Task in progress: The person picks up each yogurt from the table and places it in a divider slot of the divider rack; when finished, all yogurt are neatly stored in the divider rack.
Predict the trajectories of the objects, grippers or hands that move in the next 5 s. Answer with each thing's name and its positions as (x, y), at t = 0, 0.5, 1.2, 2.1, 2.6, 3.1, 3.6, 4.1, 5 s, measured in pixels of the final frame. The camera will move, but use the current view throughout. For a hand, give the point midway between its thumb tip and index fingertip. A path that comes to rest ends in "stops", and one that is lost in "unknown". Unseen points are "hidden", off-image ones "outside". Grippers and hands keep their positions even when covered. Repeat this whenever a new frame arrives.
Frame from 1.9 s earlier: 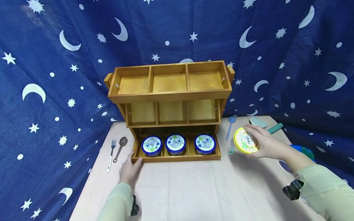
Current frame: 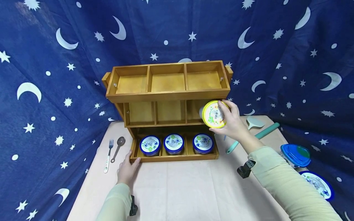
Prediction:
yogurt cup with yellow-rimmed lid: (213, 114) (207, 114) stops
right hand: (218, 117) (212, 117) (209, 117) (223, 121) (253, 120) (279, 121) (296, 132) (301, 142) (295, 148)

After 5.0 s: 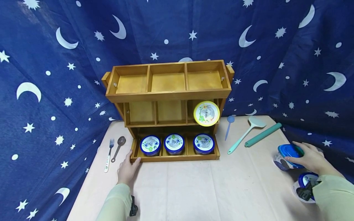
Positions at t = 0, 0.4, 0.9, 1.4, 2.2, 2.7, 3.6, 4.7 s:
yogurt cup with triangular blue lid: (289, 157) (281, 154) (269, 152) (262, 148) (246, 135) (227, 134) (183, 124) (172, 118)
right hand: (297, 149) (290, 151) (277, 149) (268, 145) (250, 133) (231, 135) (186, 126) (175, 120)

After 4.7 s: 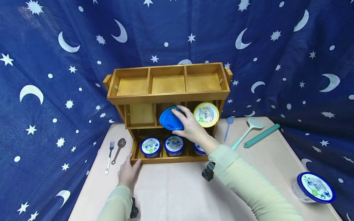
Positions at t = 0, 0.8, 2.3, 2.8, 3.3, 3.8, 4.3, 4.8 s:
right hand: (175, 121) (175, 121) (187, 121) (215, 120) (240, 122) (263, 127) (279, 136) (291, 144)

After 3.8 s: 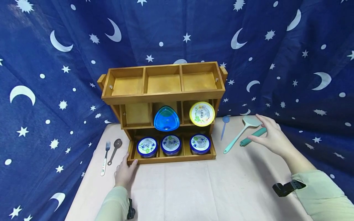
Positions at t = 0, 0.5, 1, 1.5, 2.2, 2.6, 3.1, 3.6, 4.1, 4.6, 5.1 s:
yogurt cup with round blue-rimmed lid: (304, 183) (304, 183) (304, 183) (304, 183) (304, 183) (298, 181) (285, 176) (285, 174) (286, 173) (280, 168) (279, 168)
right hand: (258, 126) (274, 134) (286, 141) (295, 150) (301, 159) (299, 163) (283, 158) (285, 157) (288, 165) (282, 160) (286, 162)

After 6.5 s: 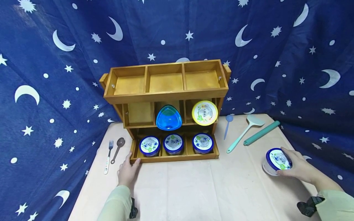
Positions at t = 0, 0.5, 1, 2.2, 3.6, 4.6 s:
yogurt cup with round blue-rimmed lid: (277, 161) (262, 151) (242, 150) (177, 159) (136, 126) (136, 122)
right hand: (285, 160) (268, 151) (246, 150) (180, 160) (139, 127) (138, 123)

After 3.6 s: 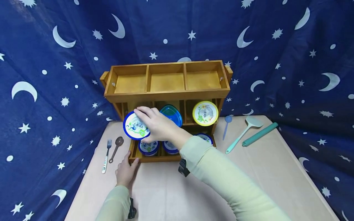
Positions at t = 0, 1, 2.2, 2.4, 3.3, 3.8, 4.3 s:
yogurt cup with round blue-rimmed lid: (137, 125) (137, 121) (139, 118) stops
right hand: (139, 127) (138, 123) (141, 119) (142, 119) (141, 123) (150, 123) (167, 127)

